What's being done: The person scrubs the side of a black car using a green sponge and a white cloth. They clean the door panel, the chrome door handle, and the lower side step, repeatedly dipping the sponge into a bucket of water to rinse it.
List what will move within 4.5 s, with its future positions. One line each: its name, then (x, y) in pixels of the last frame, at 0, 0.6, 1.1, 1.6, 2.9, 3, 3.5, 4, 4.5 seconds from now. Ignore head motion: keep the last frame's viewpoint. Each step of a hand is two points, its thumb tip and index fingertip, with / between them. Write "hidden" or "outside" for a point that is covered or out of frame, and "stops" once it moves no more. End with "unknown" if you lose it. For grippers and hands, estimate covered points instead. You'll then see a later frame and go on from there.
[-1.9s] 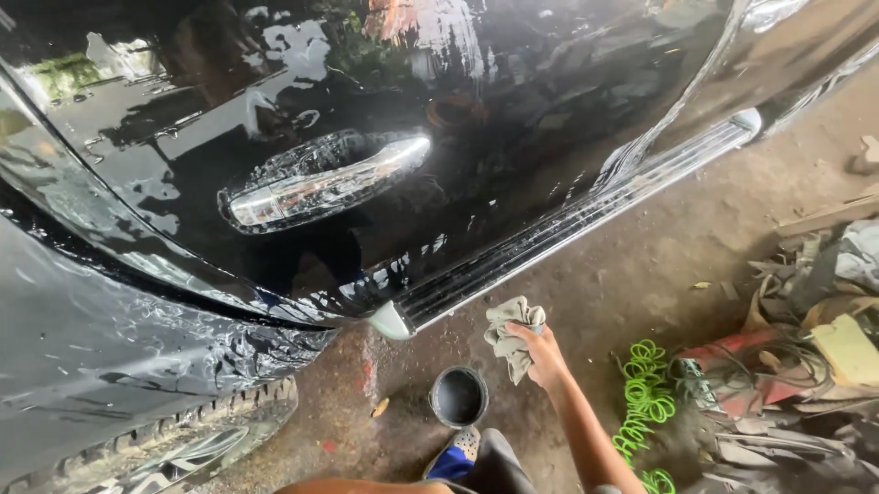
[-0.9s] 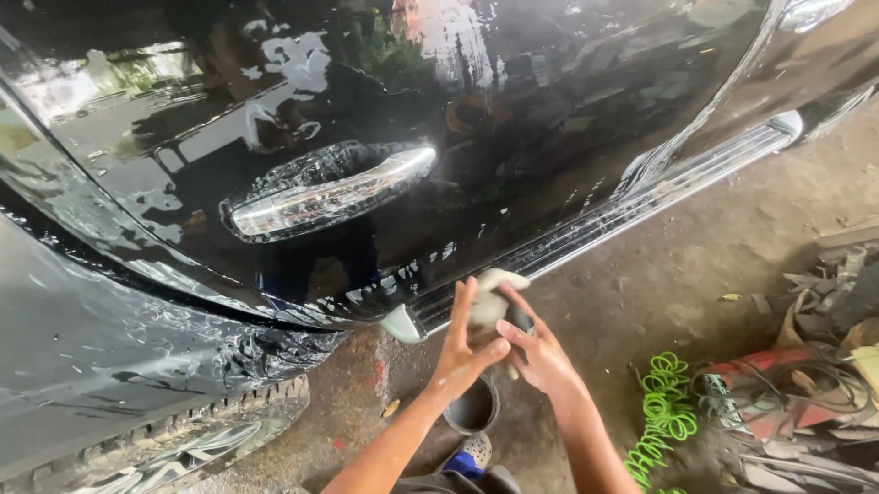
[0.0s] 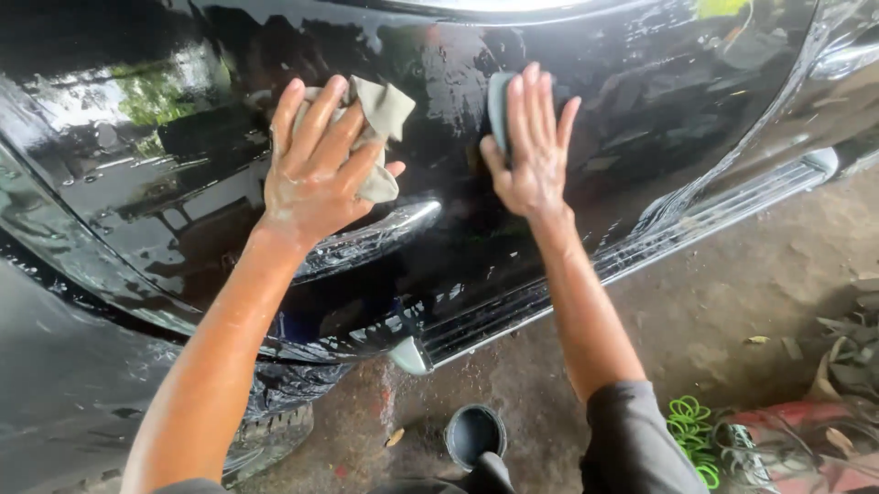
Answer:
white cloth: (360, 134) (361, 132) (383, 169) (336, 224) (305, 203) (309, 204) (320, 203) (335, 199) (364, 260)
flat dark green sponge: (504, 110) (463, 202) (456, 260) (459, 260) (457, 279) (412, 298) (393, 307) (373, 317) (354, 327)
left hand: (395, 166)/(375, 132) (397, 161)/(402, 121) (381, 151)/(363, 150) (336, 187)/(328, 184) (336, 210)/(341, 199) (339, 209)/(344, 198) (346, 212)/(353, 202) (349, 208)/(363, 201) (357, 228)/(371, 229)
right hand: (483, 146)/(517, 87) (453, 211)/(494, 174) (441, 271)/(473, 246) (420, 269)/(464, 257) (431, 289)/(462, 279) (397, 305)/(434, 294) (372, 333)/(408, 320) (378, 329)/(412, 320) (341, 341)/(364, 323)

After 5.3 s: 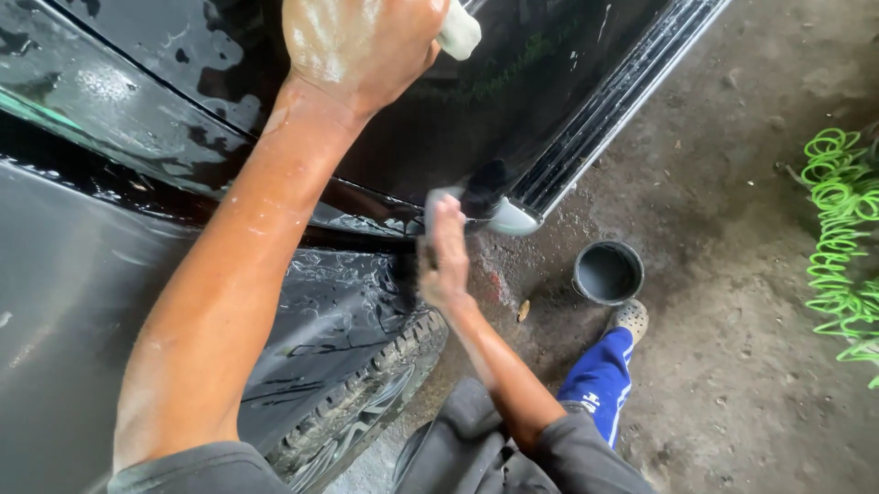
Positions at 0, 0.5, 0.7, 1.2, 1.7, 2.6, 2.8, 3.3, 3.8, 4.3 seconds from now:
white cloth: (456, 30) (454, 35) (458, 32) (440, 58) (442, 49) outside outside outside outside outside
flat dark green sponge: (438, 217) (458, 230) (388, 190) (556, 97) (483, 130) (513, 95) (502, 98) (472, 120) (557, 50) (579, 49)
left hand: (409, 18)/(408, 28) (406, 17)/(403, 20) (414, 26)/(414, 20) outside outside outside outside outside outside outside
right hand: (435, 238)/(450, 205) (439, 250)/(453, 218) (377, 228)/(390, 182) (529, 129)/(555, 99) (468, 164)/(498, 126) (481, 131)/(520, 96) (470, 141)/(511, 99) (441, 154)/(488, 106) (530, 82)/(570, 48) (559, 80)/(579, 59)

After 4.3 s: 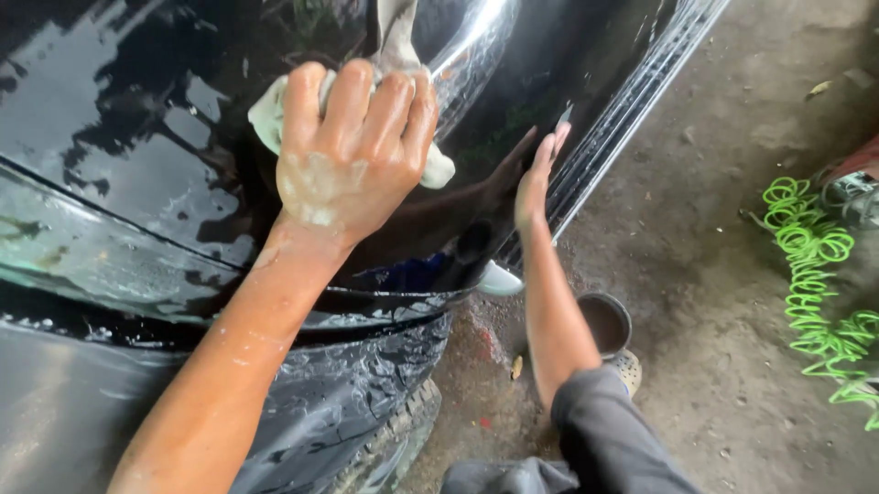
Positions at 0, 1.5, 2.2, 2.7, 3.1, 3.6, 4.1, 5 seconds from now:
white cloth: (360, 107) (427, 63) (441, 150) (446, 149) (442, 151) (439, 164) (446, 160) (421, 90)
flat dark green sponge: (563, 119) hidden (501, 256) (462, 284) (472, 295) (458, 266) (513, 156) (552, 181)
left hand: (389, 81)/(395, 78) (428, 99)/(432, 72) (401, 123)/(427, 97) (398, 121)/(419, 121) (400, 128)/(424, 118) (401, 119)/(428, 82) (405, 115)/(427, 82) (422, 125)/(438, 94)
right hand: (545, 149)/(564, 127) (508, 240)/(532, 216) (491, 267)/(506, 243) (449, 306)/(461, 272) (456, 306)/(468, 276) (454, 288)/(463, 259) (489, 188)/(526, 147) (537, 194)/(555, 172)

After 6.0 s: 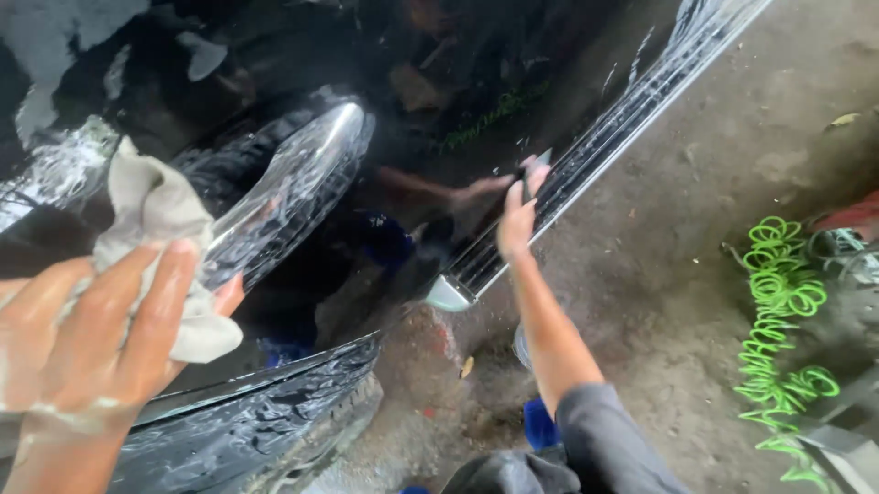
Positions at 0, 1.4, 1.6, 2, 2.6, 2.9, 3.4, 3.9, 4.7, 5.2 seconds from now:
white cloth: (158, 247) (224, 258) (217, 255) (294, 226) (557, 37) outside (409, 110) (402, 128) (413, 117) (413, 123)
flat dark green sponge: (534, 173) (558, 123) (526, 134) (549, 116) (497, 170) (498, 157) (508, 127) (561, 62) (493, 156) (411, 230)
left hand: (224, 285)/(186, 241) (300, 249)/(226, 251) (294, 250)/(222, 264) (359, 195)/(282, 204) outside/(526, 11) outside (430, 109)/(408, 98) (425, 108)/(403, 110) (424, 85)/(406, 90) (425, 89)/(401, 90)
right hand: (518, 183)/(538, 161) (537, 136)/(564, 115) (492, 168)/(529, 138) (524, 127)/(556, 103) (470, 190)/(522, 149) (469, 182)/(522, 149) (477, 150)/(537, 105) (523, 97)/(583, 55) (459, 184)/(519, 137) (394, 260)/(431, 203)

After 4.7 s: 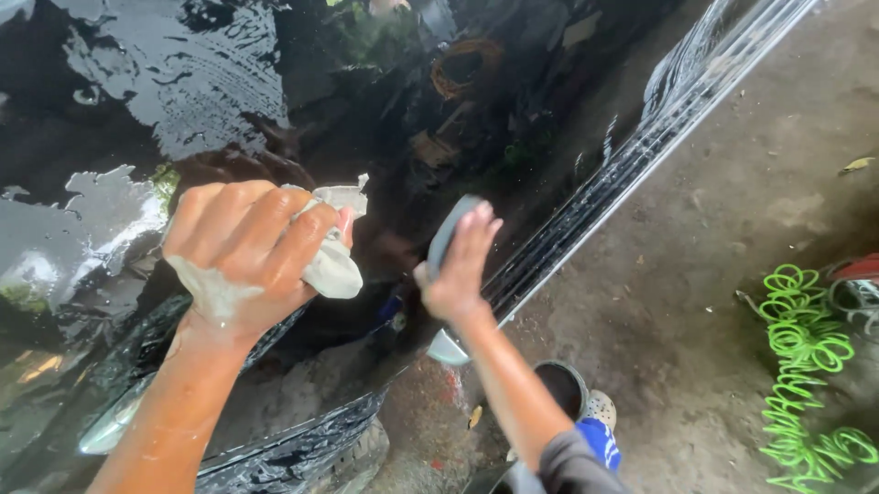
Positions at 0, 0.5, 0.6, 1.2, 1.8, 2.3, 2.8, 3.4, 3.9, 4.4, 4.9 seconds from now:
white cloth: (327, 240) (326, 247) (328, 248) (332, 248) (333, 262) (341, 273) (336, 262) (344, 255) (333, 257) (314, 255) (277, 322)
flat dark green sponge: (450, 233) (384, 294) (513, 138) (536, 116) (344, 320) (357, 343) (413, 291) (492, 225) (506, 220) (551, 194) (575, 188)
left hand: (339, 208)/(317, 218) (339, 212)/(310, 219) (336, 217)/(320, 222) (333, 213)/(317, 226) (334, 236)/(316, 242) (347, 244)/(321, 251) (339, 225)/(325, 232) (345, 213)/(328, 232) (330, 219)/(314, 234) (316, 222)/(299, 231) (270, 304)/(253, 309)
right hand: (421, 258)/(473, 217) (365, 325)/(405, 266) (494, 169)/(536, 125) (502, 151)/(548, 116) (355, 332)/(375, 288) (340, 350)/(379, 313) (383, 315)/(430, 277) (464, 250)/(511, 216) (482, 235)/(521, 211) (535, 208)/(560, 190) (565, 190)/(590, 168)

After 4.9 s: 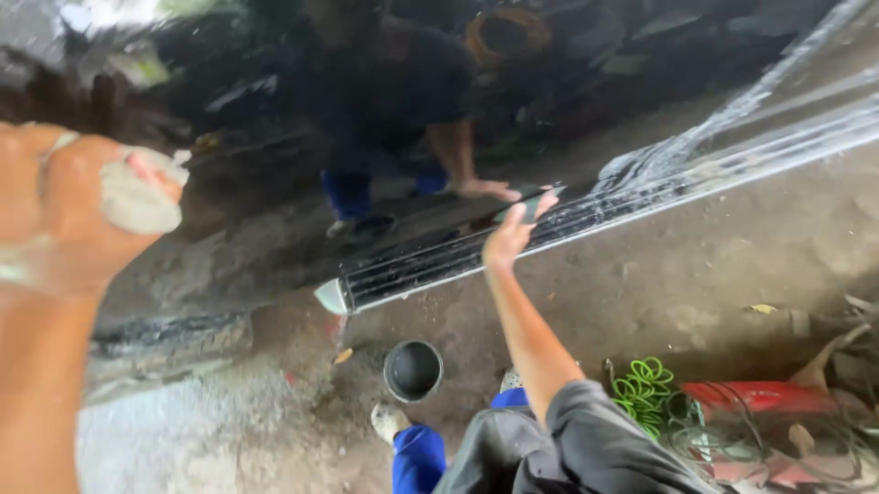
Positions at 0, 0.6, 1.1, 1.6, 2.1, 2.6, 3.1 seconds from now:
white cloth: (140, 192) (420, 426) (416, 358) (416, 352) (416, 343) (32, 299) (292, 219)
flat dark green sponge: (530, 206) (419, 381) (388, 387) (392, 395) (380, 410) (367, 436) (277, 312)
left hand: (141, 171)/(116, 167) (399, 388)/(417, 381) (384, 392)/(384, 384) (391, 395)/(377, 394) (381, 414)/(366, 404) (366, 439)/(354, 424) (295, 306)/(258, 309)
right hand: (520, 203)/(553, 196) (429, 370)/(432, 367) (416, 368)/(406, 350) (442, 329)/(431, 318) (412, 324)/(407, 322) (10, 335)/outside (296, 199)/(284, 208)

